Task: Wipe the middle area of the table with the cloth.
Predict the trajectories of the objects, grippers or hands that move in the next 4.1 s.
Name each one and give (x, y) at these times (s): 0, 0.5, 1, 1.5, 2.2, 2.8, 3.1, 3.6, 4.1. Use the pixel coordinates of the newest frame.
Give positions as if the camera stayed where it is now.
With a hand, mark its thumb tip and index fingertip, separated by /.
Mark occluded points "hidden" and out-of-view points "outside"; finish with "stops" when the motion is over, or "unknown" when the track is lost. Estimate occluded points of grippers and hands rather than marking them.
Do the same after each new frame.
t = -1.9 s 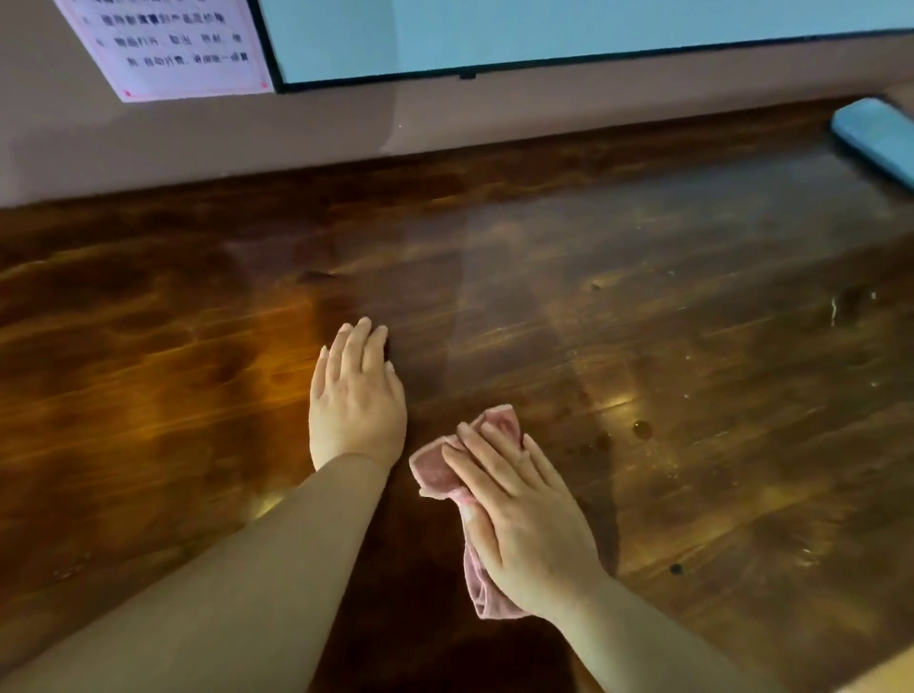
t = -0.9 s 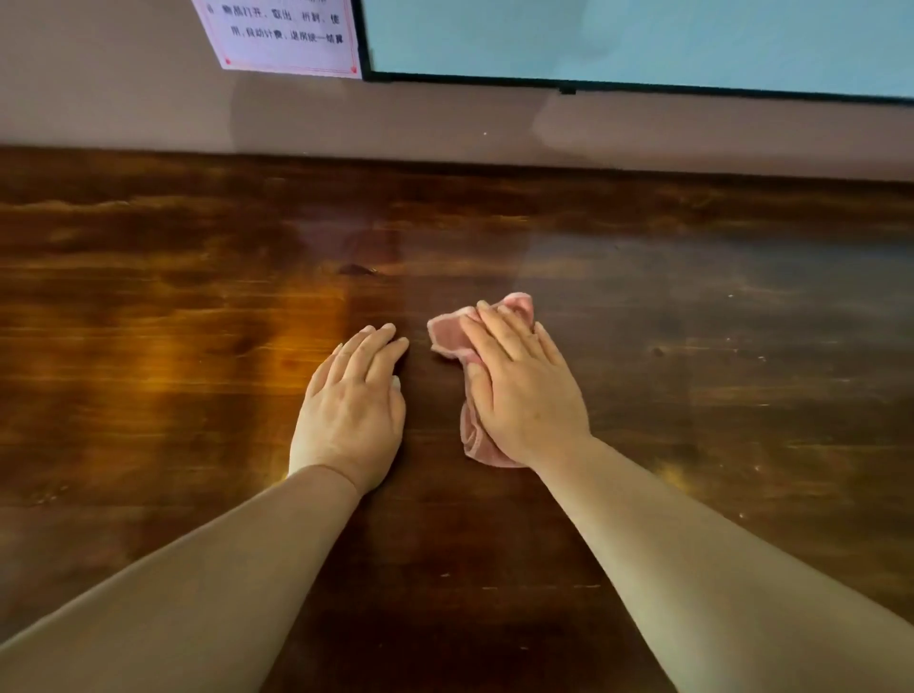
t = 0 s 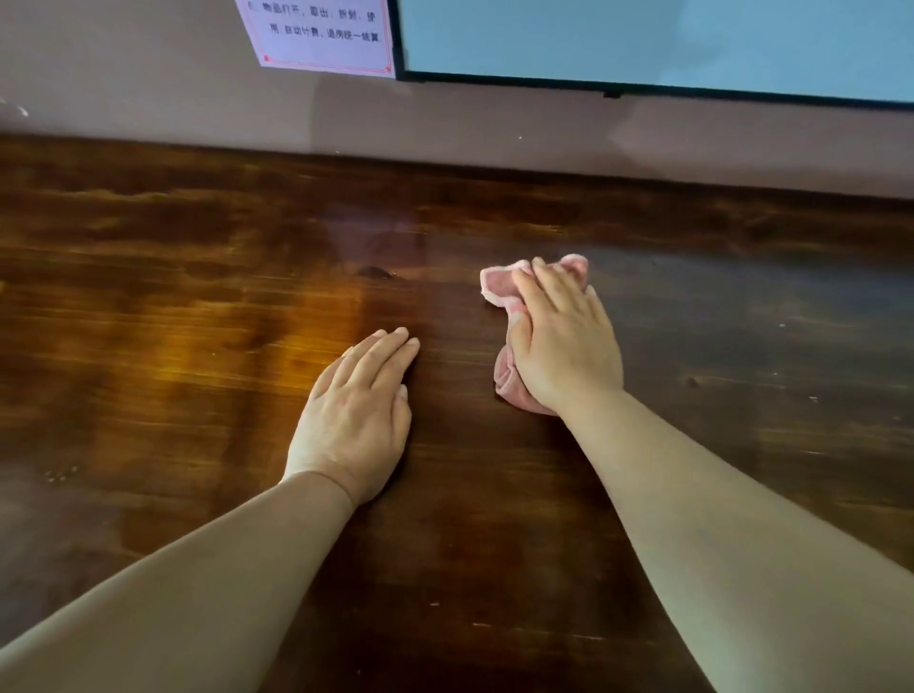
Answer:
pink cloth: (534, 329) (545, 301) (552, 308) (562, 295) (571, 221) (588, 235) (608, 237) (624, 240) (658, 219)
right hand: (524, 303)/(521, 265) (528, 283)/(537, 245) (532, 295)/(538, 256) (545, 282)/(551, 245) (558, 215)/(562, 183) (580, 228)/(582, 196) (593, 227)/(601, 197) (616, 232)/(619, 200) (645, 212)/(653, 182)

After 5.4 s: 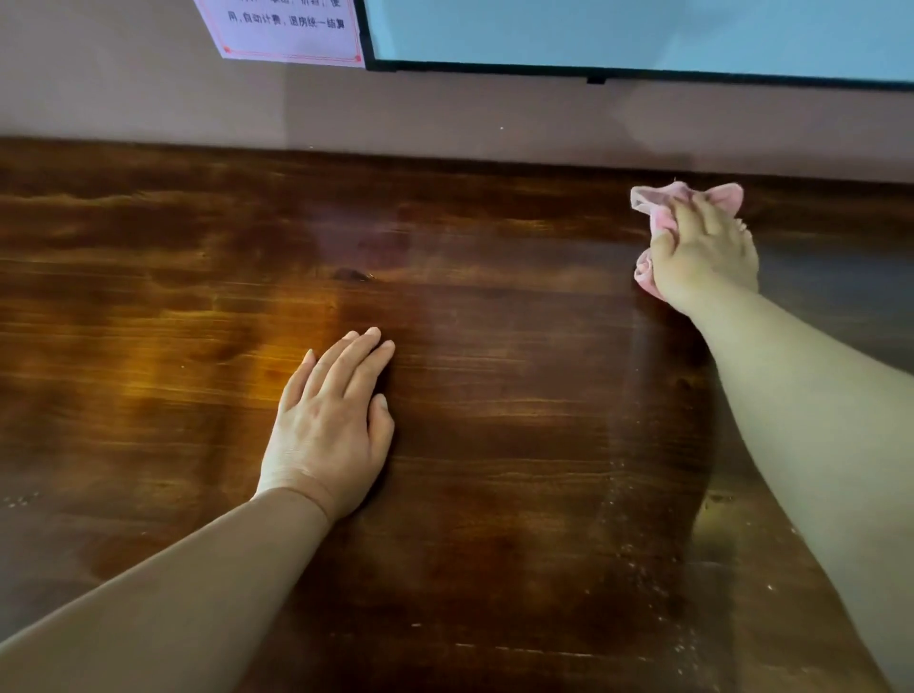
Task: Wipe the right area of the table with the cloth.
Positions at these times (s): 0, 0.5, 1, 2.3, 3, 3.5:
pink cloth: (684, 236) (663, 292) (623, 360) (614, 512) (660, 503) (639, 553)
right hand: (668, 226)/(680, 194) (640, 279)/(660, 237) (606, 351)/(618, 302) (594, 515)/(595, 446) (646, 504)/(657, 436) (621, 559)/(643, 487)

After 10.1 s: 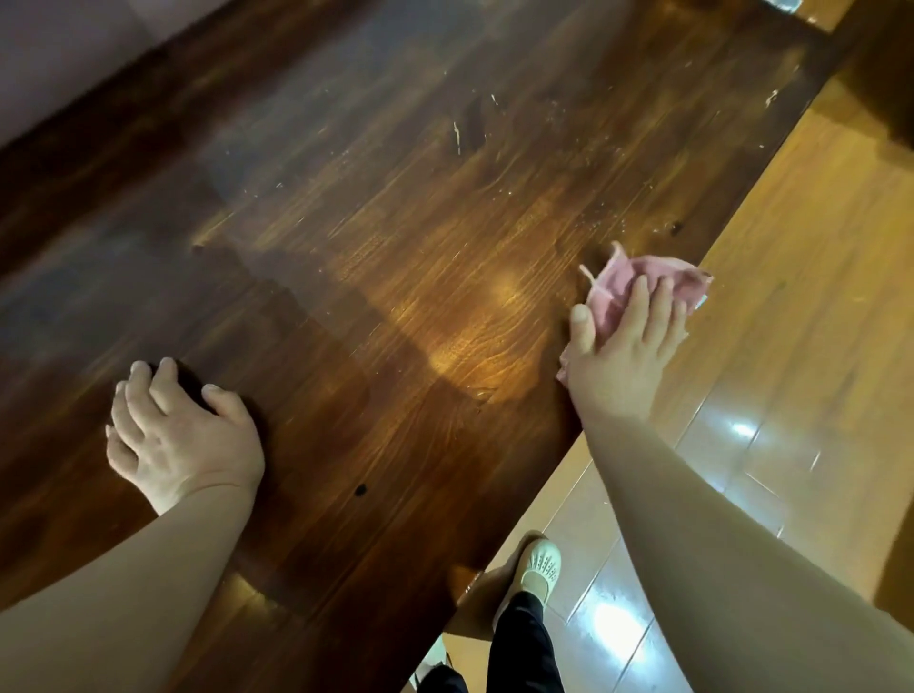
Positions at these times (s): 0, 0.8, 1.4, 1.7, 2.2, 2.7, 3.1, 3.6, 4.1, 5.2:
pink cloth: (633, 307) (558, 306) (511, 323) (498, 329) (477, 368) (444, 377) (401, 394) (369, 370) (342, 322) (379, 274)
right hand: (591, 307)/(643, 284) (523, 303)/(533, 260) (476, 338)/(469, 298) (465, 346)/(461, 300) (457, 404)/(430, 363) (430, 414)/(395, 377) (390, 435)/(350, 402) (362, 401)/(322, 374) (321, 349)/(291, 314) (343, 280)/(312, 251)

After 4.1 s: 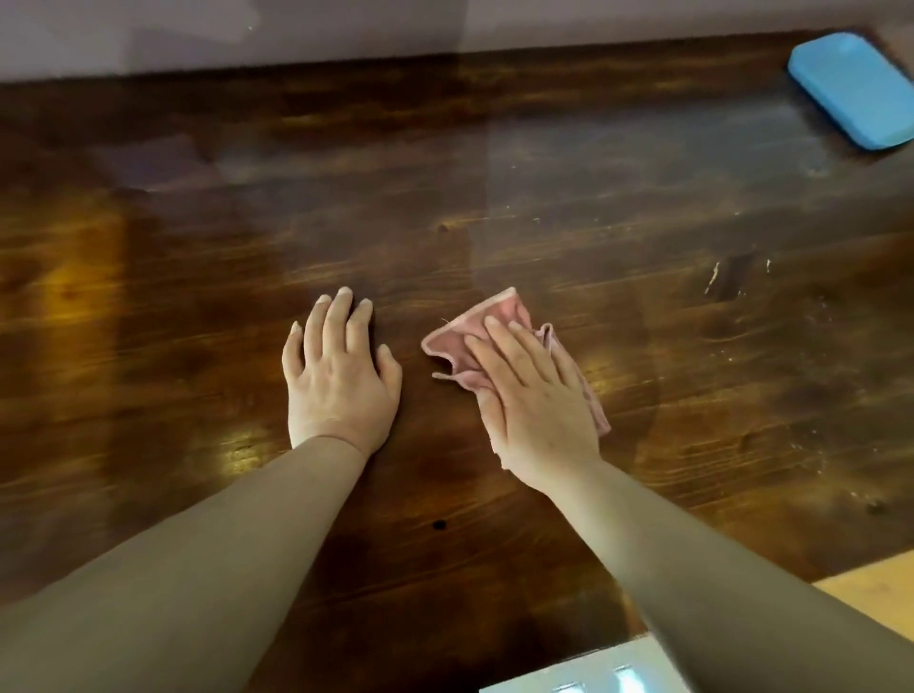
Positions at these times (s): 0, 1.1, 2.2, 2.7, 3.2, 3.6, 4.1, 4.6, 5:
pink cloth: (517, 370) (572, 350) (626, 390) (581, 368) (539, 337) (509, 328) (517, 299) (525, 276) (530, 262)
left hand: (378, 347)/(356, 307) (377, 348)/(355, 308) (376, 351)/(356, 308) (377, 351)/(357, 308) (377, 353)/(356, 310) (378, 347)/(357, 308) (417, 258)/(409, 224) (433, 240)/(409, 221) (436, 243)/(408, 218)
right hand: (487, 381)/(480, 332) (541, 335)/(530, 291) (604, 370)/(607, 326) (546, 358)/(530, 313) (503, 329)/(484, 287) (472, 327)/(450, 287) (483, 294)/(463, 254) (490, 272)/(466, 238) (501, 262)/(483, 225)

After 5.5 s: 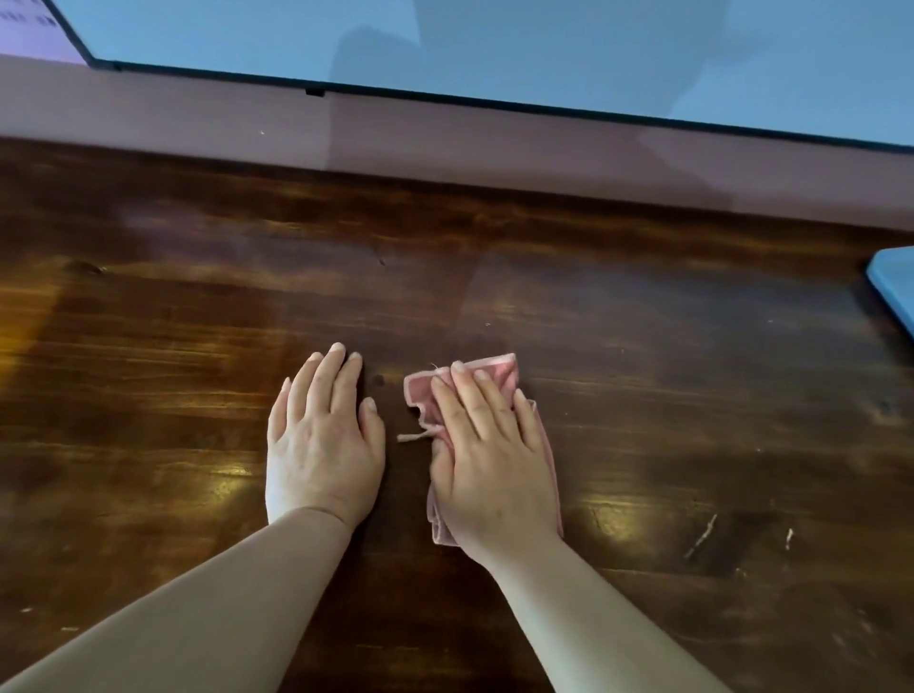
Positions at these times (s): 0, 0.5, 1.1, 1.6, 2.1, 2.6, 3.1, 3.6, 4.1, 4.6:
pink cloth: (481, 444) (491, 425) (501, 365) (502, 360) (509, 331) (519, 278) (535, 243) (560, 241) (580, 262) (599, 267)
right hand: (443, 437)/(444, 380) (454, 411)/(456, 356) (465, 352)/(470, 303) (468, 347)/(469, 301) (478, 315)/(483, 272) (496, 261)/(502, 225) (510, 229)/(519, 196) (535, 225)/(547, 195) (557, 245)/(570, 212) (579, 250)/(583, 221)

